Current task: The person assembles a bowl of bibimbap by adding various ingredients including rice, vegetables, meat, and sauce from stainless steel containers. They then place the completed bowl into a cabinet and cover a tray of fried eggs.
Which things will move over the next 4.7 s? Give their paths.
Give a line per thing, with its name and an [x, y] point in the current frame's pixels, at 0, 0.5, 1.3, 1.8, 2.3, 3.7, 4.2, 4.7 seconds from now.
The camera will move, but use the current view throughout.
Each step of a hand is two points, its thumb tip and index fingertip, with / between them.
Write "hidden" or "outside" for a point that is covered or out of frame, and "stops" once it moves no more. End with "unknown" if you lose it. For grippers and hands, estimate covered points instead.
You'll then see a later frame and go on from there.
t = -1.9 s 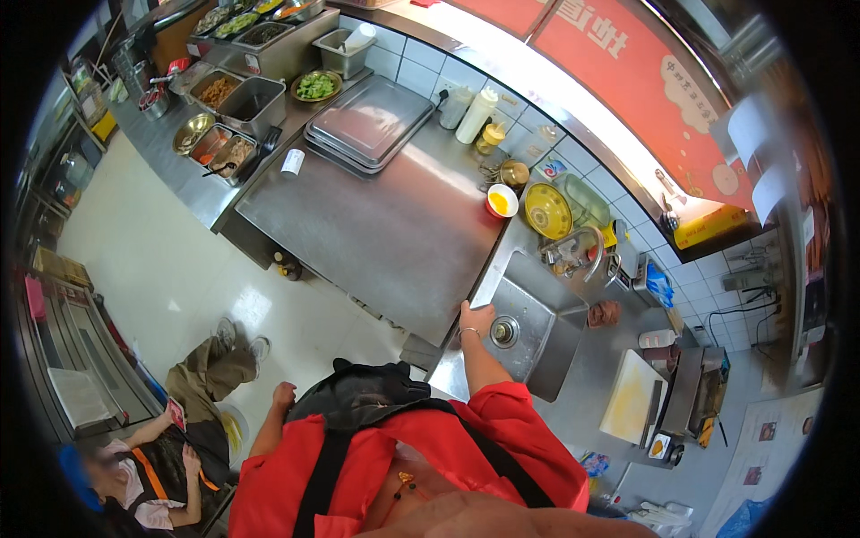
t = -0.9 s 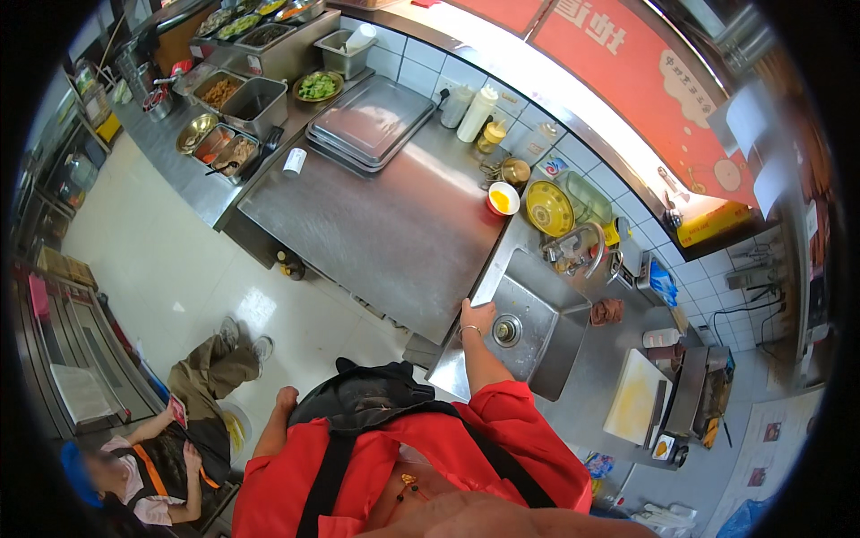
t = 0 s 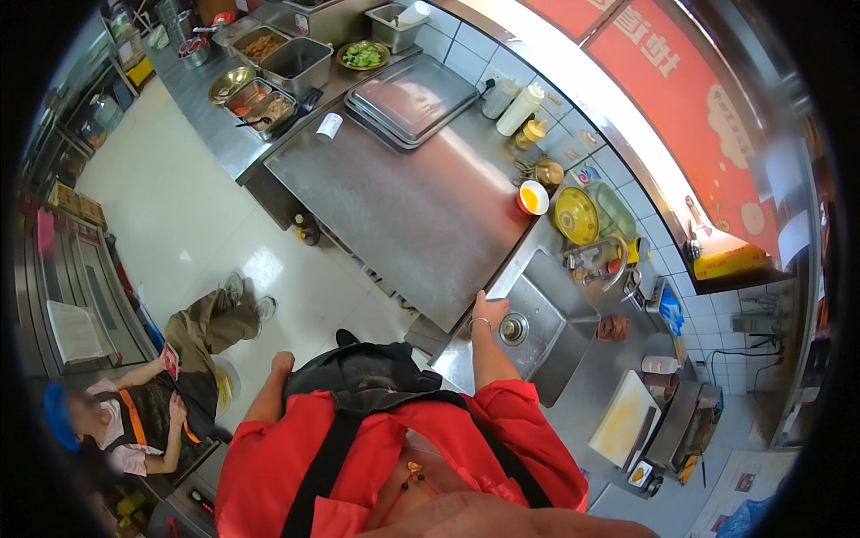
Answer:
metal bowl of bibimbap: hidden hidden hidden hidden hidden [306, 283] [376, 204] [366, 230]
black cabinet door: hidden hidden [353, 254] [348, 246] [285, 239] [285, 239] [285, 239] [342, 300]
left hand: [290, 369]/[287, 364] [322, 358]/[321, 356] [411, 292]/[404, 281] [404, 290]/[399, 286] [376, 219]/[372, 218] [289, 299]/[290, 285] [342, 213]/[343, 213] [329, 275]/[338, 281]
right hand: [483, 292]/[501, 301] [486, 290]/[502, 299] [500, 292]/[508, 300] [500, 294]/[506, 301] [501, 297]/[507, 305] [493, 302]/[506, 308] [489, 299]/[509, 306] [485, 307]/[508, 312]

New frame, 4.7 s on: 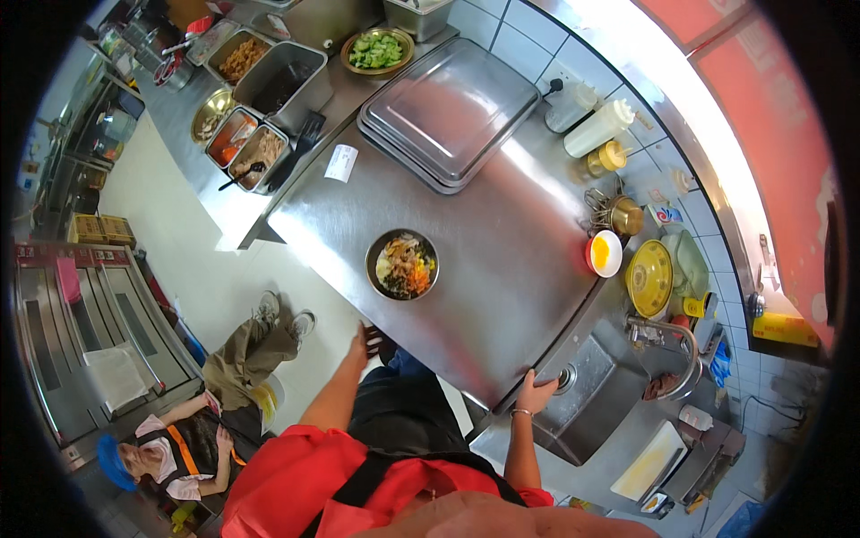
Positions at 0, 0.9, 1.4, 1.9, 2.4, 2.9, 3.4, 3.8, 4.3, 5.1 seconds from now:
metal bowl of bibimbap: [402, 264] [420, 268] [387, 212] stops
large white three-nozzle squeeze bottle: hidden outside outside outside [492, 36] [441, 319] [434, 281] [433, 264] [432, 257] [436, 256]
left hand: [361, 320]/[373, 323] [376, 239]/[391, 248] [330, 186]/[344, 182] [314, 192]/[328, 190] [399, 103]/[439, 89] [442, 307]/[465, 297] [432, 253]/[445, 262] [426, 238]/[439, 254] [422, 223]/[437, 246] [423, 217]/[439, 246]
right hand: [531, 372]/[555, 374] [446, 283]/[448, 273] [457, 20]/[492, 6] outside [541, 61]/[612, 62] [441, 287]/[451, 274] [422, 240]/[428, 251] [422, 224]/[424, 242] [423, 218]/[422, 242] [426, 218]/[425, 246]

